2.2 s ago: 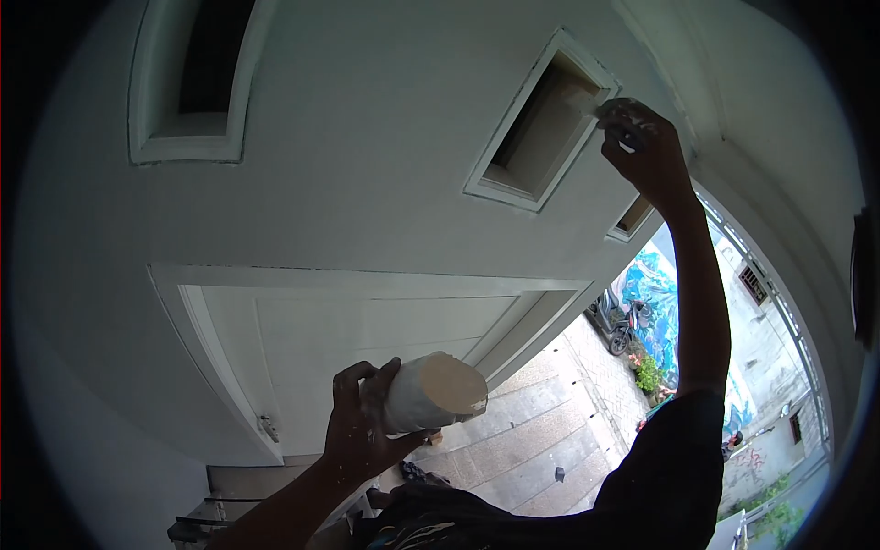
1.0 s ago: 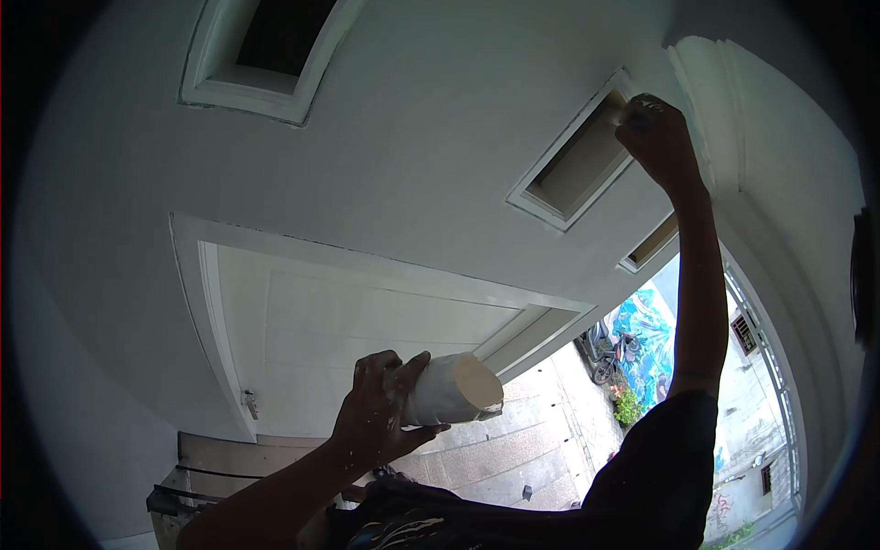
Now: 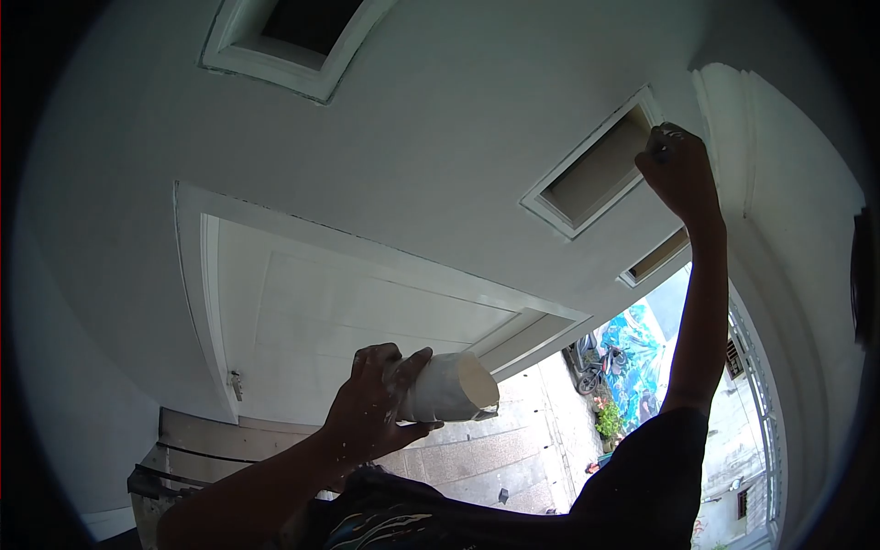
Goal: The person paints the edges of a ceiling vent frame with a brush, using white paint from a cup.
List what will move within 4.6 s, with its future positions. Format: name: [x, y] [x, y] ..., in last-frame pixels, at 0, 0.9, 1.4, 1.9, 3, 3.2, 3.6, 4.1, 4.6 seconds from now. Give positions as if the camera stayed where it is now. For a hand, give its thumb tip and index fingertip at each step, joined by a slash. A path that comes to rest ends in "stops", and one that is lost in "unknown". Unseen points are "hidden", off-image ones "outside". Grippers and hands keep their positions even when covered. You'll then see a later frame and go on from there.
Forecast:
white plastic paint cup: [451, 388] [454, 392] [453, 391] [453, 392] [450, 389] [453, 391] [450, 391] [442, 387] [424, 373]
paintbrush with dark purple handle: [659, 140] [675, 160] [667, 156] [652, 160] [597, 185] [597, 190] [609, 171] [651, 200] [544, 384]
left hand: [435, 426]/[428, 351] [436, 432]/[432, 356] [434, 432]/[427, 355] [435, 430]/[428, 355] [430, 430]/[425, 355] [433, 433]/[430, 355] [436, 435]/[425, 359] [433, 427]/[421, 352] [431, 417]/[411, 342]
right hand: [646, 156]/[653, 155] [676, 173]/[678, 172] [670, 169]/[671, 166] [650, 173]/[650, 165] [592, 203]/[599, 203] [591, 210]/[597, 210] [597, 193]/[599, 179] [645, 224]/[652, 217] [579, 392]/[552, 383]

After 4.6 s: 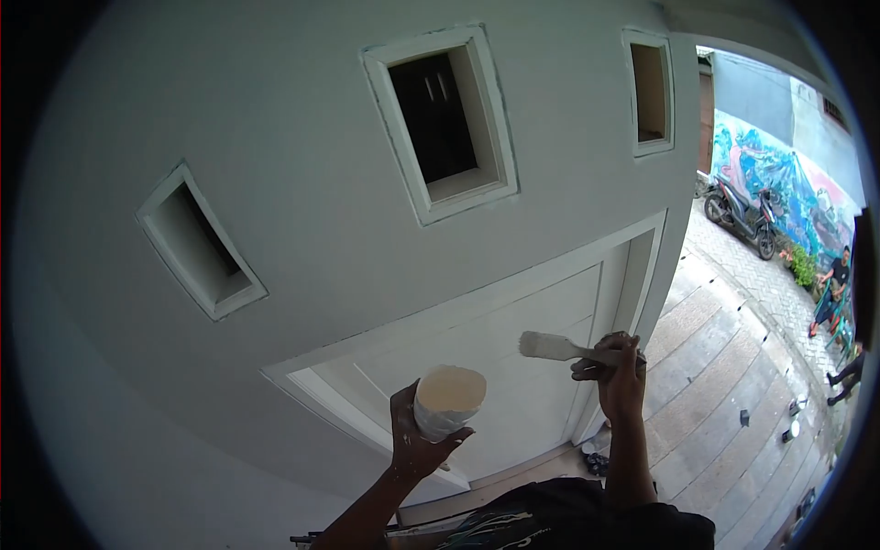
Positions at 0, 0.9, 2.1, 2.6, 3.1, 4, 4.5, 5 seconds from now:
white plastic paint cup: [448, 401] [468, 397] [527, 382] [531, 369] [517, 357] [448, 325] [425, 341] [428, 343]
paintbrush with dark purple handle: [580, 352] [582, 320] [575, 357] [576, 354] [575, 340] [478, 171] [482, 169] [475, 176]
left hand: [474, 434]/[423, 384] [486, 421]/[440, 373] [527, 401]/[510, 355] [532, 397]/[503, 345] [528, 386]/[490, 337] [482, 355]/[431, 319] [459, 368]/[407, 335] [461, 371]/[410, 335]
right hand: [631, 337]/[594, 344] [598, 314]/[595, 308] [569, 358]/[573, 354] [589, 343]/[587, 346] [601, 331]/[592, 331] [475, 171]/[472, 172] [481, 168]/[477, 169] [483, 171]/[480, 171]

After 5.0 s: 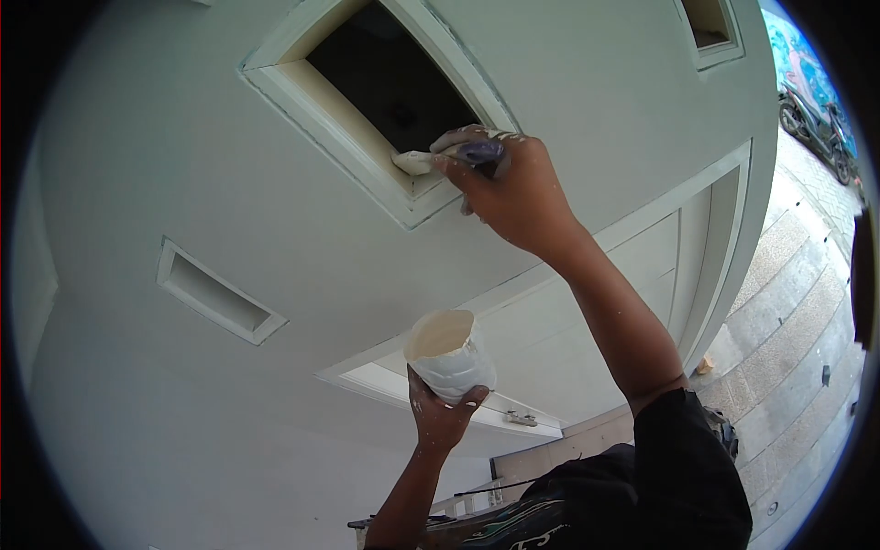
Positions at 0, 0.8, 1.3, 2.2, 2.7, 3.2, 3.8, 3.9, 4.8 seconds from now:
white plastic paint cup: [450, 356] [467, 370] [459, 372] [453, 372] [447, 373] [444, 372] [444, 371] [443, 372] [429, 373]
paintbrush with dark purple handle: [443, 158] [458, 157] [473, 139] [423, 139] [438, 127] [440, 110] [421, 134] [435, 140] [436, 161]
left hand: [486, 388]/[431, 346] [504, 401]/[449, 362] [495, 401]/[444, 366] [487, 399]/[436, 365] [479, 400]/[430, 367] [476, 398]/[426, 366] [477, 399]/[427, 366] [476, 400]/[425, 367] [464, 400]/[413, 368]
right hand: [449, 150]/[452, 146] [455, 149]/[458, 155] [481, 128]/[479, 133] [419, 138]/[424, 134] [442, 124]/[441, 132] [439, 109]/[440, 115] [412, 135]/[418, 129] [436, 138]/[439, 135] [433, 159]/[432, 159]

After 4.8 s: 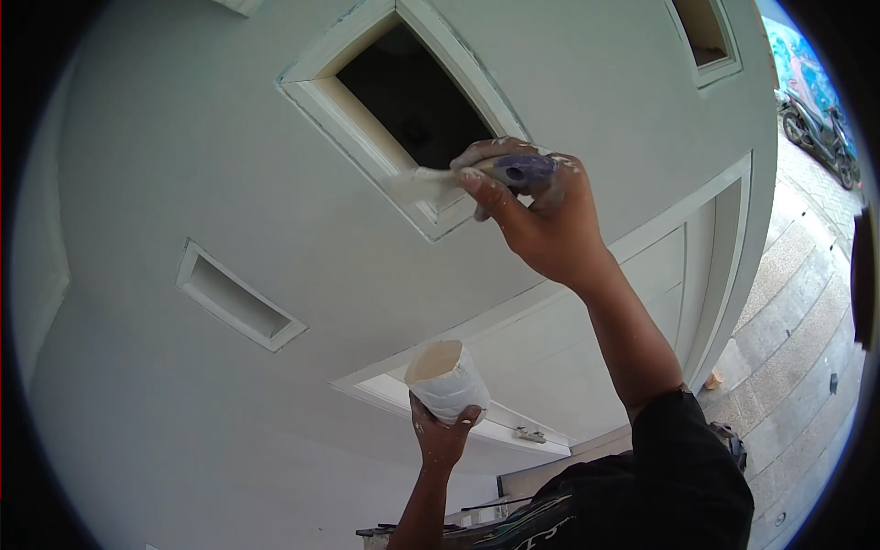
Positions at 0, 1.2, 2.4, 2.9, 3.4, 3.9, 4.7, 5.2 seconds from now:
white plastic paint cup: [445, 381] [452, 382] [452, 382] [453, 382] [453, 385] [455, 383] [462, 385] [469, 385]
paintbrush with dark purple handle: [463, 176] [444, 109] [449, 138] [447, 124] [439, 124] [444, 110] [455, 139] [470, 142]
left hand: [479, 406]/[430, 376] [483, 409]/[433, 375] [486, 408]/[435, 376] [486, 408]/[437, 377] [485, 408]/[436, 377] [487, 408]/[438, 375] [495, 409]/[444, 377] [500, 408]/[452, 378]
right hand: [462, 174]/[460, 175] [437, 105]/[444, 109] [453, 132]/[450, 135] [452, 111]/[452, 122] [443, 119]/[441, 121] [453, 95]/[449, 102] [450, 127]/[446, 124] [477, 137]/[475, 139]

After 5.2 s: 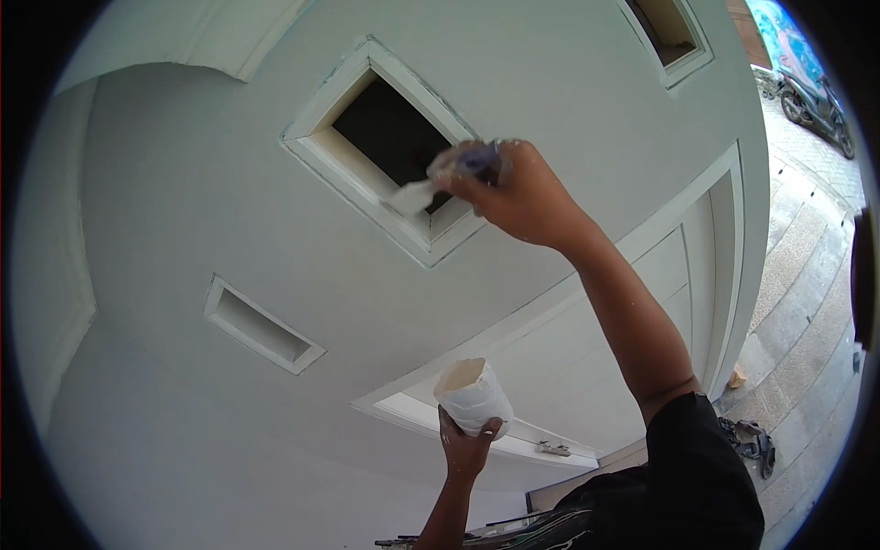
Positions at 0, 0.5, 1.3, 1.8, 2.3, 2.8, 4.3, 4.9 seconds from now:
white plastic paint cup: [473, 397] [477, 399] [480, 398] [483, 399] [479, 401] [496, 408] [538, 425] [544, 437]
paintbrush with dark purple handle: [439, 183] [419, 142] [384, 126] [388, 159] [443, 189] [603, 339] [623, 403] [576, 460]
left hand: [502, 418]/[458, 391] [505, 419]/[459, 391] [508, 419]/[465, 392] [510, 419]/[468, 394] [507, 422]/[462, 395] [529, 432]/[474, 401] [561, 455]/[503, 414] [564, 461]/[501, 422]
right hand: [443, 179]/[444, 179] [413, 145]/[422, 153] [376, 124]/[396, 134] [374, 162]/[388, 161] [446, 177]/[446, 185] [615, 332]/[618, 317] [651, 404]/[645, 387] [579, 464]/[585, 436]

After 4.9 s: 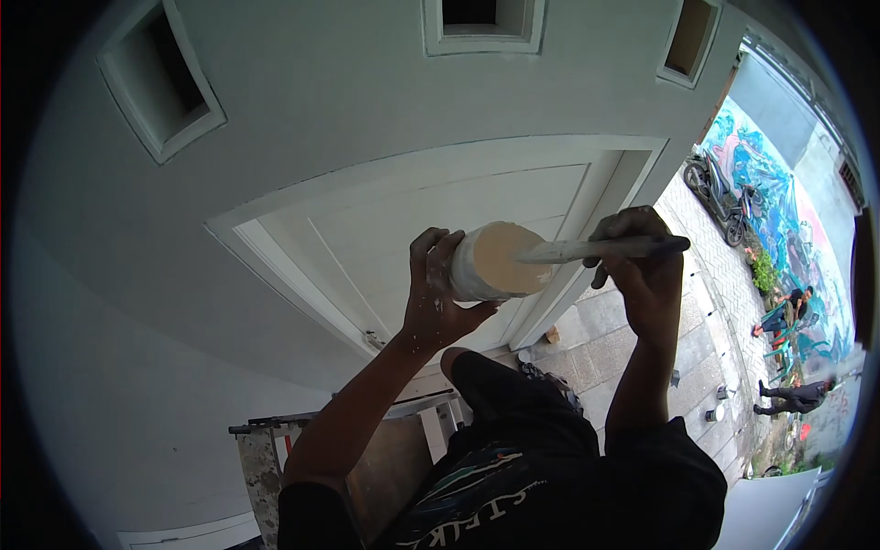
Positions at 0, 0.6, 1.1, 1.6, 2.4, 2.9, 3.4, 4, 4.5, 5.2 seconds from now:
white plastic paint cup: [498, 261] [500, 284] [504, 283] [500, 281] [502, 278] [504, 281] [495, 269] [503, 270] [499, 266] [496, 264]
paintbrush with dark purple handle: [600, 249] [557, 278] [565, 284] [557, 291] [566, 291] [563, 293] [587, 278] [583, 250] [589, 251] [590, 236]
left hand: [504, 298]/[459, 231] [505, 311]/[472, 250] [498, 314]/[473, 248] [498, 312]/[471, 249] [501, 310]/[473, 245] [512, 319]/[472, 246] [499, 306]/[457, 240] [509, 309]/[465, 239] [502, 304]/[457, 239] [500, 299]/[455, 237]
right hand: [609, 248]/[611, 224] [552, 297]/[555, 271] [548, 299]/[552, 280] [547, 303]/[547, 290] [549, 308]/[557, 285] [542, 310]/[554, 286] [605, 284]/[611, 266] [619, 259]/[611, 251] [608, 244]/[608, 240] [624, 225]/[616, 225]

